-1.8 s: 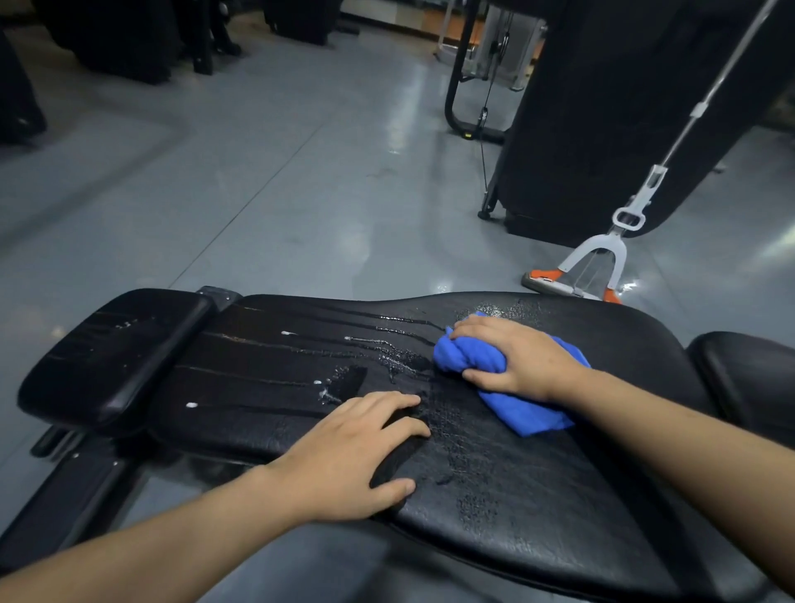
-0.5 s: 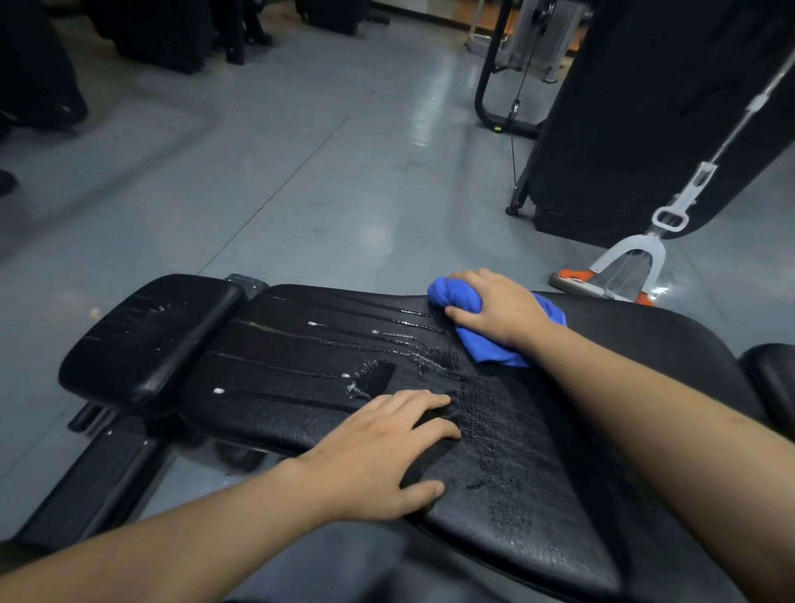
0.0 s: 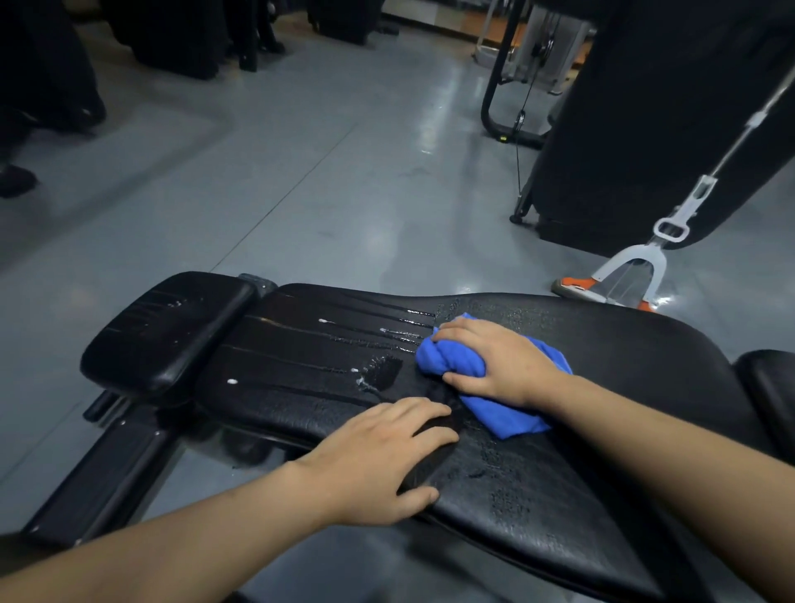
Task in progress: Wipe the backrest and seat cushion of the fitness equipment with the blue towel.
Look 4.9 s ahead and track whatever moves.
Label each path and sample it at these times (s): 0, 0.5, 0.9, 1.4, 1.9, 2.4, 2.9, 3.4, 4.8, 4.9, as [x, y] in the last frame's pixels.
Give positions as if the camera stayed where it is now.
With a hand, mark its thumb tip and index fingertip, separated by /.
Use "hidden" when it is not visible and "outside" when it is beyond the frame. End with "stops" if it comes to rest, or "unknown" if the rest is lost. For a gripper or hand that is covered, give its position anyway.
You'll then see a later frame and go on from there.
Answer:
blue towel: [492, 372] [471, 338] [487, 428] [488, 420] [488, 456] [474, 460] [445, 391] [437, 436] [417, 327] [417, 330]
left hand: [438, 490]/[454, 430] [406, 479]/[423, 420] [386, 470]/[400, 415] [383, 470]/[391, 406] [379, 468]/[385, 404] [372, 467]/[379, 403] [358, 455]/[365, 394] [344, 449]/[352, 388] [331, 454]/[339, 406] [331, 454]/[339, 407]
right hand: [446, 375]/[437, 339] [426, 338]/[424, 308] [440, 447]/[425, 394] [439, 434]/[429, 385] [441, 475]/[423, 422] [423, 484]/[408, 425] [401, 407]/[390, 360] [390, 459]/[375, 406] [373, 326]/[373, 295] [373, 333]/[373, 300]

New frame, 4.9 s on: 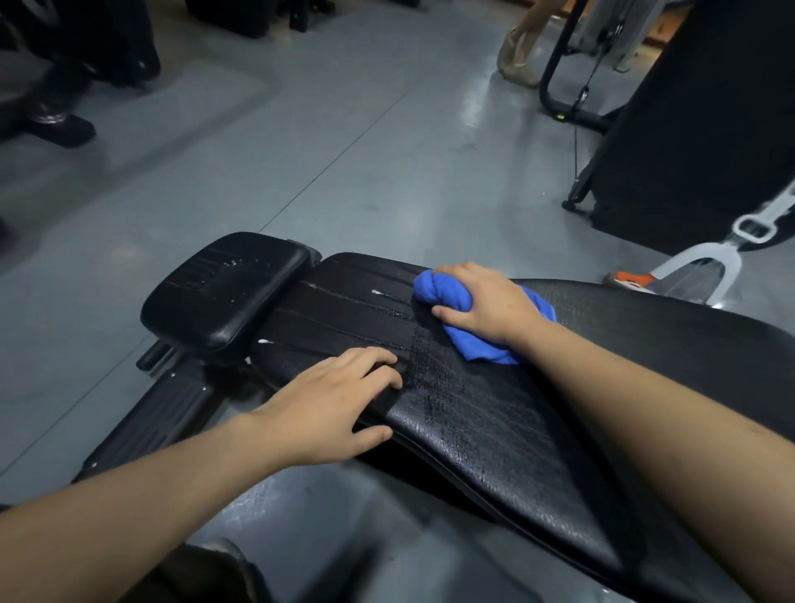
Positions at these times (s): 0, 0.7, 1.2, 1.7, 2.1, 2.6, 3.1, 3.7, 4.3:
blue towel: [481, 313] [484, 372] [464, 418] [446, 401] [457, 395] [430, 396] [404, 374] [422, 331] [417, 328]
left hand: [393, 433]/[400, 385] [388, 430]/[397, 354] [372, 426]/[376, 344] [400, 438]/[386, 322] [501, 377]/[458, 329] [450, 403]/[452, 360] [430, 373]/[427, 335] [445, 335]/[448, 304] [445, 336]/[446, 303]
right hand: [435, 311]/[435, 278] [434, 382]/[426, 334] [411, 435]/[398, 381] [407, 421]/[403, 339] [517, 375]/[509, 330] [485, 387]/[479, 343] [468, 388]/[464, 342] [469, 392]/[477, 339] [468, 387]/[472, 327]

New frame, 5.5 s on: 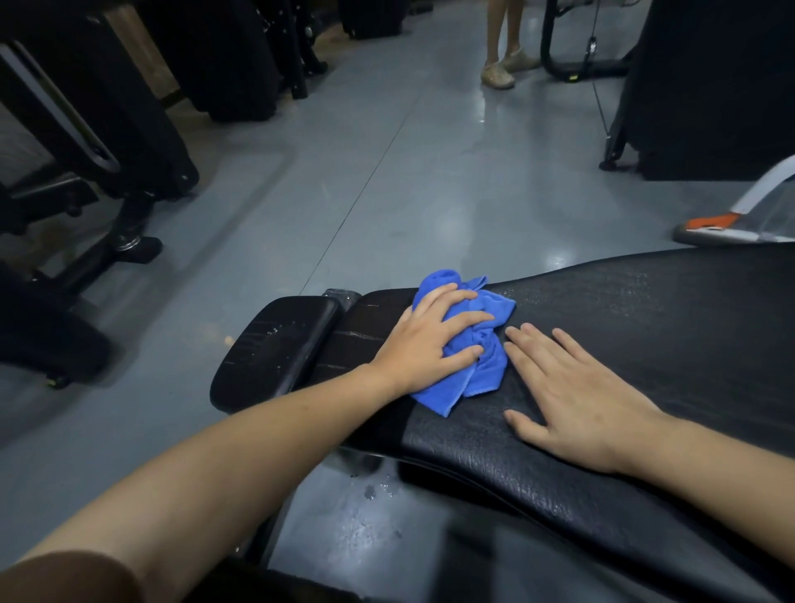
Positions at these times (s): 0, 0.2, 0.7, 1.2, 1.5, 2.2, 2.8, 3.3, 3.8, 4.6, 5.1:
blue towel: [457, 337] [417, 338] [386, 376] [378, 365] [389, 386] [376, 331] [345, 392] [378, 393] [380, 383] [363, 396] [352, 397]
left hand: [478, 345]/[486, 315] [434, 345]/[443, 317] [402, 380]/[409, 345] [395, 365]/[401, 335] [409, 390]/[417, 355] [392, 327]/[394, 305] [365, 395]/[370, 362] [403, 401]/[408, 366] [405, 382]/[411, 351] [320, 385]/[322, 346] [285, 423]/[291, 366]
right hand: [508, 412]/[523, 353] [510, 414]/[522, 355] [457, 374]/[463, 313] [451, 369]/[460, 313] [452, 369]/[460, 312] [452, 368]/[459, 312] [452, 368]/[460, 313] [451, 370]/[458, 313] [451, 369]/[458, 312] [339, 407]/[354, 329] [312, 431]/[318, 349]

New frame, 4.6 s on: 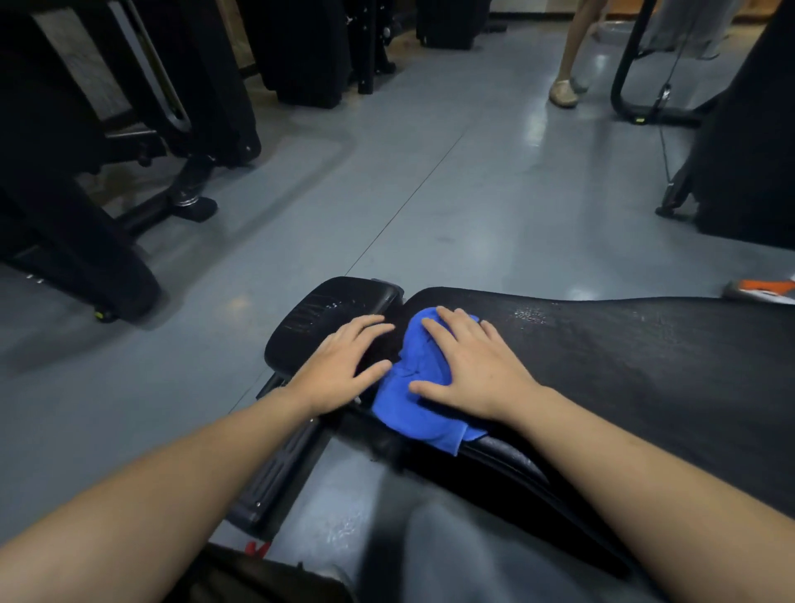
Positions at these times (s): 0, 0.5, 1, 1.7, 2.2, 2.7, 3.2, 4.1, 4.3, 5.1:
blue towel: [431, 379] [415, 379] [424, 386] [424, 386] [486, 407] [554, 441] [521, 424] [599, 473] [676, 520] [766, 566]
left hand: [388, 362]/[391, 326] [338, 392]/[352, 341] [352, 401]/[364, 344] [372, 416]/[375, 342] [408, 438]/[421, 352] [434, 448]/[448, 356] [434, 450]/[446, 364] [512, 485]/[544, 395] [547, 508]/[579, 406] [591, 547]/[627, 418]
right hand: [414, 384]/[428, 316] [374, 403]/[387, 328] [412, 443]/[404, 365] [415, 448]/[404, 365] [470, 463]/[459, 380] [552, 509]/[530, 414] [496, 478]/[494, 387] [576, 547]/[566, 430] outside/[640, 474] outside/[727, 513]

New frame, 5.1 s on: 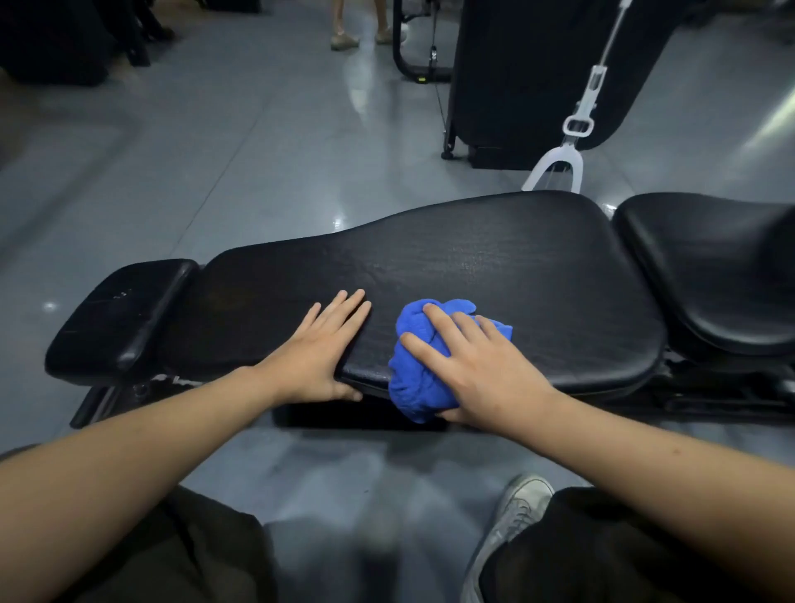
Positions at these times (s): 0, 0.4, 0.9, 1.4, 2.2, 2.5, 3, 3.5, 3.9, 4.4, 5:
blue towel: [443, 356] [443, 354] [497, 358] [474, 355] [593, 353] [559, 351] [602, 346] [613, 330] [608, 317] [592, 278] [552, 214]
left hand: [363, 397]/[367, 299] [366, 399]/[369, 299] [384, 403]/[391, 299] [416, 408]/[428, 305] [463, 376]/[477, 306] [463, 373]/[477, 306] [461, 374]/[478, 309] [463, 374]/[479, 309] [462, 374]/[479, 307] [463, 372]/[478, 306] [454, 323]/[464, 275]
right hand: [447, 415]/[418, 333] [434, 413]/[415, 329] [496, 417]/[474, 329] [468, 416]/[451, 328] [571, 414]/[567, 313] [542, 419]/[531, 314] [632, 421]/[580, 307] [589, 338]/[651, 315] [564, 309]/[622, 287] [556, 274]/[599, 247] [536, 211]/[563, 195]

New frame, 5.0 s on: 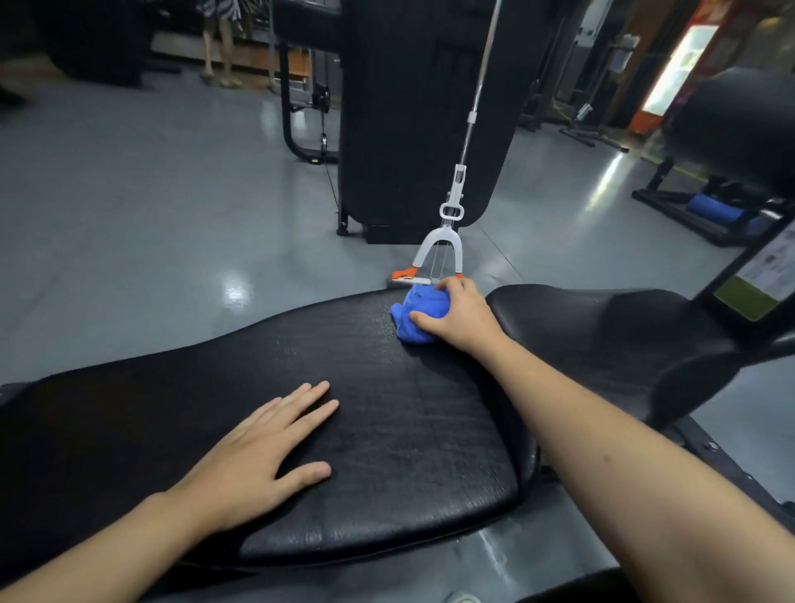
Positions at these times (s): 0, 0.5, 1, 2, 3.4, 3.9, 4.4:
blue towel: [426, 315] [423, 304] [411, 302] [343, 314] [261, 342] [208, 349] [233, 350]
left hand: [326, 466]/[338, 398] [322, 425]/[333, 372] [292, 401]/[299, 351] [257, 403]/[268, 353] [212, 420]/[224, 370] [182, 358]/[168, 349] [267, 339]/[269, 311]
right hand: [409, 316]/[435, 294] [414, 267]/[449, 272] [386, 299]/[407, 285] [316, 308]/[325, 297] [232, 336]/[239, 323] [189, 332]/[203, 312] [269, 322]/[275, 308]

